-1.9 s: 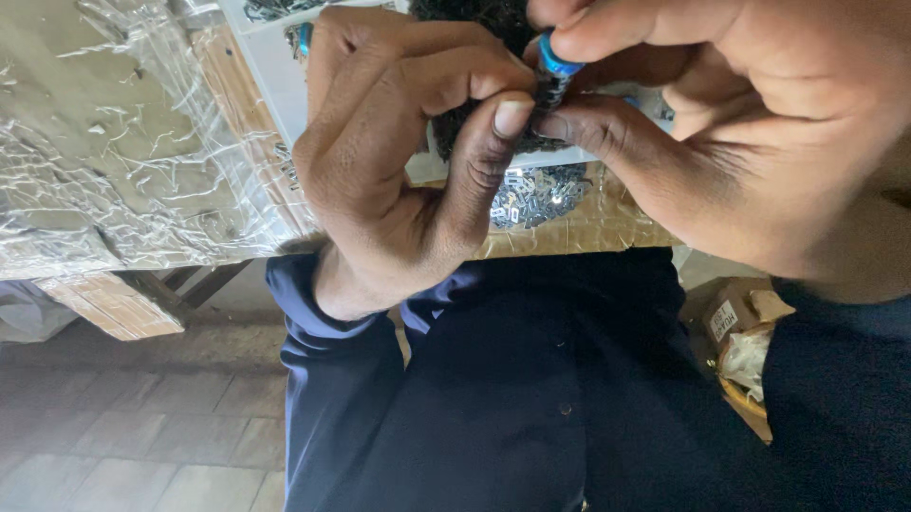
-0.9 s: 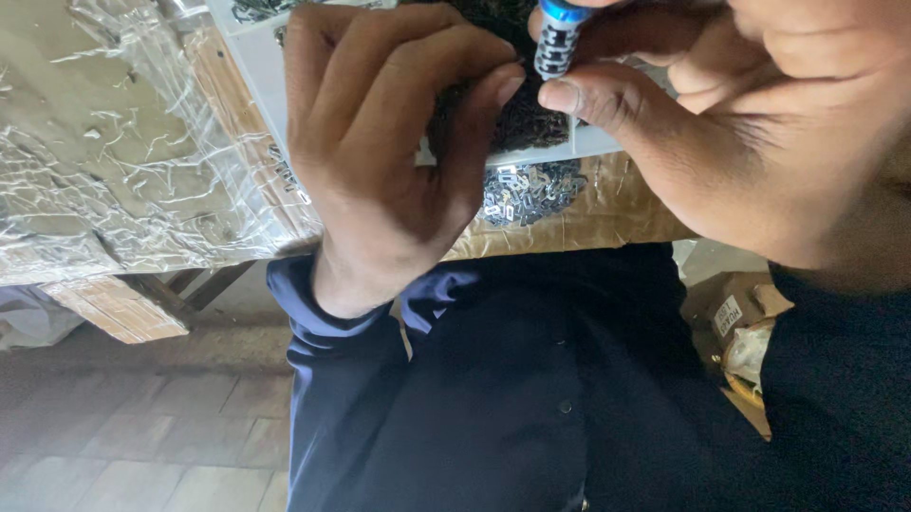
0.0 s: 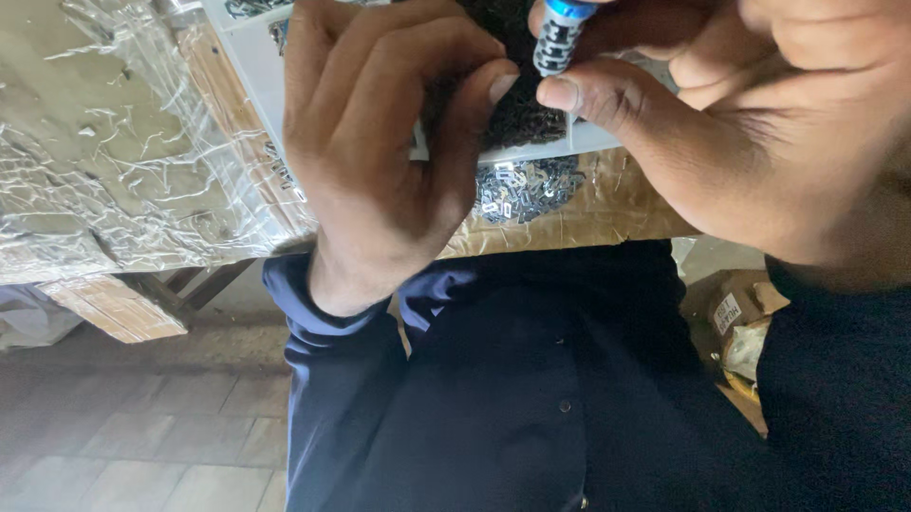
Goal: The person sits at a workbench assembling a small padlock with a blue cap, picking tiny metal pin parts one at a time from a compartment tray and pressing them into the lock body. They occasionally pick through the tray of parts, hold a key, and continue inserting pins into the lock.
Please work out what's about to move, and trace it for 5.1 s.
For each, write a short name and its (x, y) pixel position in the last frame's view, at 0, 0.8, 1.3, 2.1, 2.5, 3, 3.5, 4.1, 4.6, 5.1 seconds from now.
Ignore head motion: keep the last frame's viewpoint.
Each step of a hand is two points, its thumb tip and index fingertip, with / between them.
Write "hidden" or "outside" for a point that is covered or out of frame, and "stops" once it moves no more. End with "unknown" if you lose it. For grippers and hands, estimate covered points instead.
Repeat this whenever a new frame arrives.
blue-capped lock cylinder: (558, 34) (524, 75) (550, 36) (553, 41) (552, 42) (531, 70) (557, 36) (537, 66) (550, 48) (538, 54)
left hand: (518, 45)/(494, 28) (524, 124)/(443, 96) (516, 79)/(488, 51) (503, 51)/(493, 18) (511, 81)/(493, 56) (531, 105)/(490, 79) (509, 60)/(483, 46) (535, 110)/(481, 78) (524, 76)/(496, 42) (529, 108)/(496, 88)
right hand: (585, 88)/(587, 27) (541, 113)/(537, 53) (587, 83)/(591, 45) (576, 95)/(585, 41) (576, 91)/(581, 35) (561, 109)/(564, 56) (583, 74)/(587, 47) (568, 93)/(566, 46) (588, 88)/(584, 42) (566, 97)/(552, 68)

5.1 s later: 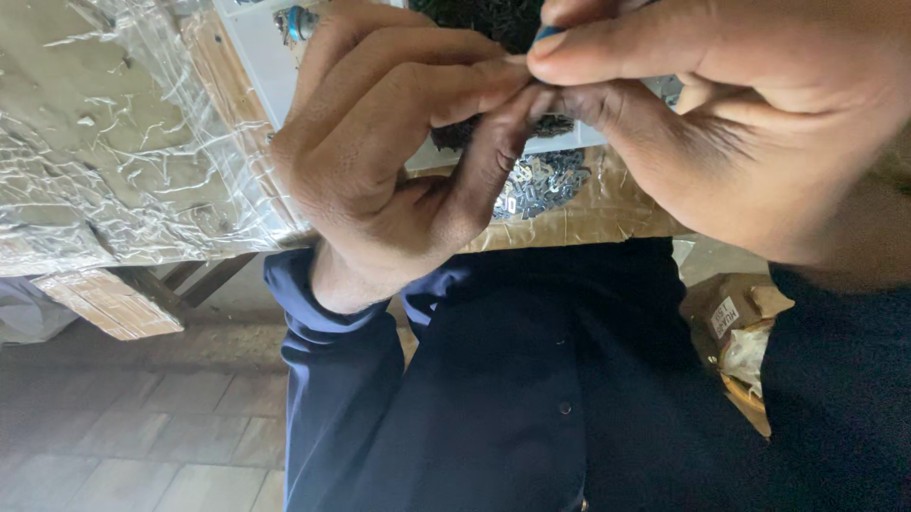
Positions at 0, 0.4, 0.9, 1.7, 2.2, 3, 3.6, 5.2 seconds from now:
blue-capped lock cylinder: (547, 46) (571, 25) (560, 53) (539, 62) (568, 22) (558, 57) (561, 43) (579, 27)
left hand: (536, 100)/(504, 79) (537, 48)/(516, 30) (494, 85)/(439, 74) (507, 101)/(432, 88) (513, 63)/(508, 14) (534, 77)/(502, 64) (505, 76)/(455, 50) (500, 41)/(481, 27)
right hand: (574, 90)/(561, 59) (592, 82)/(600, 42) (572, 107)/(581, 35) (569, 119)/(548, 61) (588, 71)/(588, 30) (582, 115)/(588, 35) (576, 101)/(591, 19) (600, 75)/(605, 32)

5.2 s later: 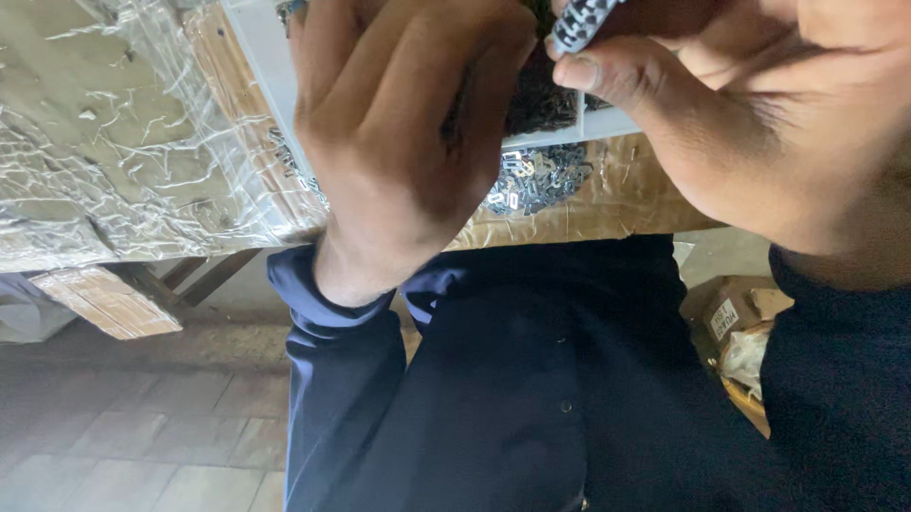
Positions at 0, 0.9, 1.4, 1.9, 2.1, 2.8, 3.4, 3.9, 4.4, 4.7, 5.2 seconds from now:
blue-capped lock cylinder: (582, 20) (562, 2) (737, 260) (659, 275) (720, 268) (800, 240) (849, 177) (687, 309) (626, 314) (621, 301) (575, 299)
pair of black-headed keys on a ring: hidden hidden hidden hidden (599, 331) (602, 304) (780, 194) stops
left hand: (503, 34)/(485, 18) (522, 42)/(507, 27) (850, 130)/(871, 97) outside (551, 297)/(614, 267) (561, 325)/(587, 318) (610, 236)/(658, 239) (529, 252)/(550, 246) (562, 234)/(567, 208) (571, 237)/(578, 210) (546, 307)/(537, 308)
right hand: (603, 69)/(608, 26) (592, 59)/(612, 42) (706, 273)/(760, 247) (648, 292)/(678, 265) (692, 281)/(741, 255) (764, 261)/(848, 225) (793, 198)/(910, 158) (672, 332)/(710, 284) (615, 339)/(632, 302) (613, 326)/(631, 289) (579, 316)/(587, 275)

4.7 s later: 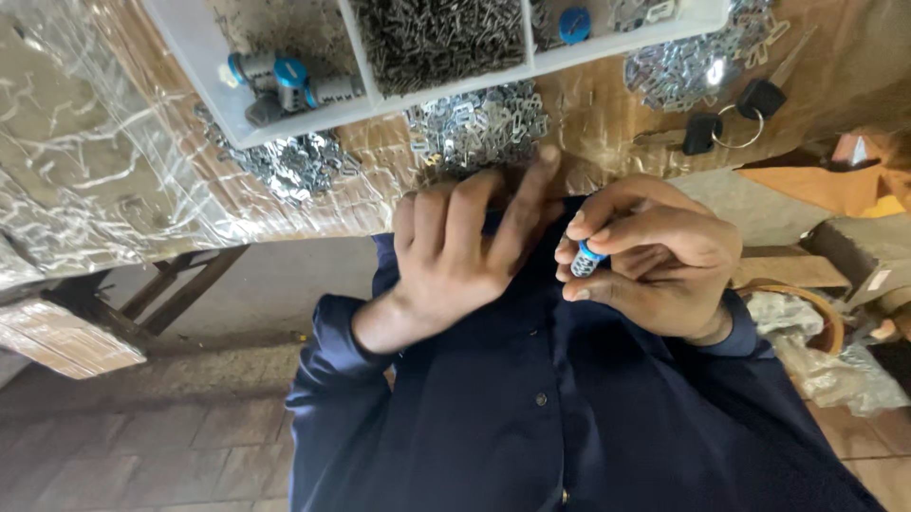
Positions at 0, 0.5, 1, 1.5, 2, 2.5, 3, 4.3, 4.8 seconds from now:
blue-capped lock cylinder: (587, 259) (541, 263) (498, 282) (524, 276) (575, 258) (512, 279) (582, 273) (633, 256) (568, 260)
left hand: (531, 200)/(532, 168) (511, 273)/(501, 273) (464, 265)/(440, 242) (413, 244)/(402, 251) (478, 272)/(496, 264) (515, 300)/(522, 289) (499, 216)/(513, 207) (561, 198)/(569, 149) (544, 285)/(539, 282)
right hand: (582, 286)/(595, 244) (547, 281)/(550, 236) (508, 308)/(495, 267) (530, 298)/(527, 254) (575, 287)/(583, 236) (522, 317)/(515, 275) (577, 297)/(588, 253) (627, 288)/(646, 243) (565, 295)/(574, 240)

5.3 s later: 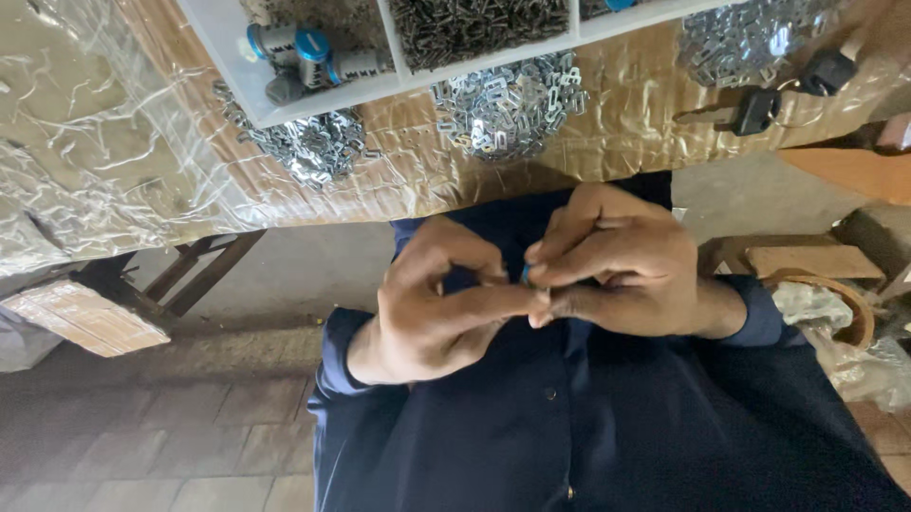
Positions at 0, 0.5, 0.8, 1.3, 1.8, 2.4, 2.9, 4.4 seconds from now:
blue-capped lock cylinder: (534, 280) (595, 264) (562, 247) (560, 242) (554, 250) (550, 256) (677, 268) (540, 269)
pair of black-headed keys on a ring: (791, 97) (791, 97) (791, 97) (791, 97) (791, 97) (791, 97) (791, 97) (442, 286)
left hand: (531, 302)/(531, 289) (510, 187)/(519, 183) (509, 263)/(492, 263) (549, 260)/(544, 262) (440, 229)/(406, 199) (529, 272)/(529, 276) (632, 268)/(648, 227) (499, 313)/(477, 294)
right hand: (539, 315)/(536, 275) (587, 291)/(598, 241) (567, 278)/(571, 222) (564, 269)/(570, 219) (556, 285)/(549, 231) (557, 290)/(559, 238) (708, 283)/(689, 247) (559, 275)/(540, 249)

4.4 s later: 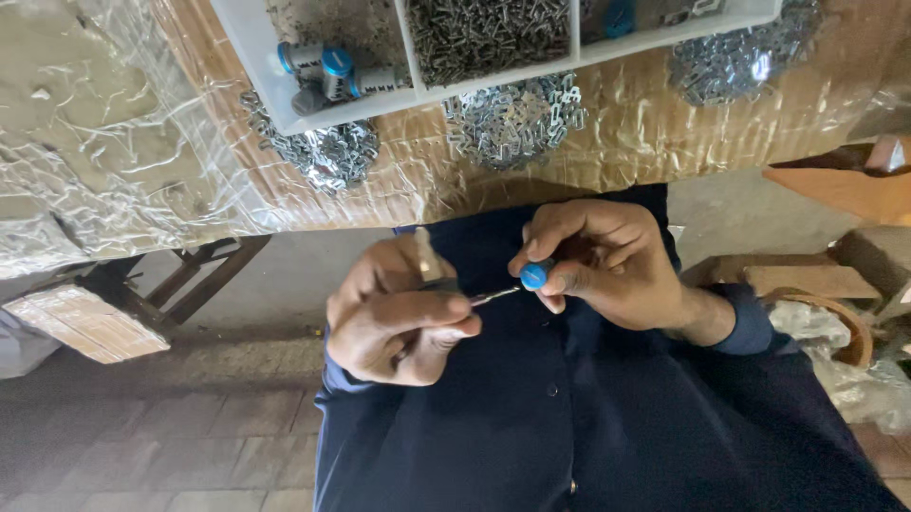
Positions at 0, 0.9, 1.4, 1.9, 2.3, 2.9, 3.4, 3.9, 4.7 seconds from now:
blue-capped lock cylinder: (537, 276) (553, 316) (542, 296) hidden hidden hidden hidden hidden hidden
pair of black-headed keys on a ring: (444, 289) (524, 315) (459, 281) hidden hidden hidden hidden hidden hidden
blue-capped lock cylinder: outside outside outside outside outside outside outside (395, 12) outside
left hand: (498, 317)/(477, 297) (522, 345)/(542, 344) (442, 274)/(424, 249) outside outside (285, 17)/outside (309, 43)/outside (387, 7)/outside outside
right hand: (555, 282)/(537, 257) (552, 323)/(547, 307) (569, 315)/(543, 265) unknown

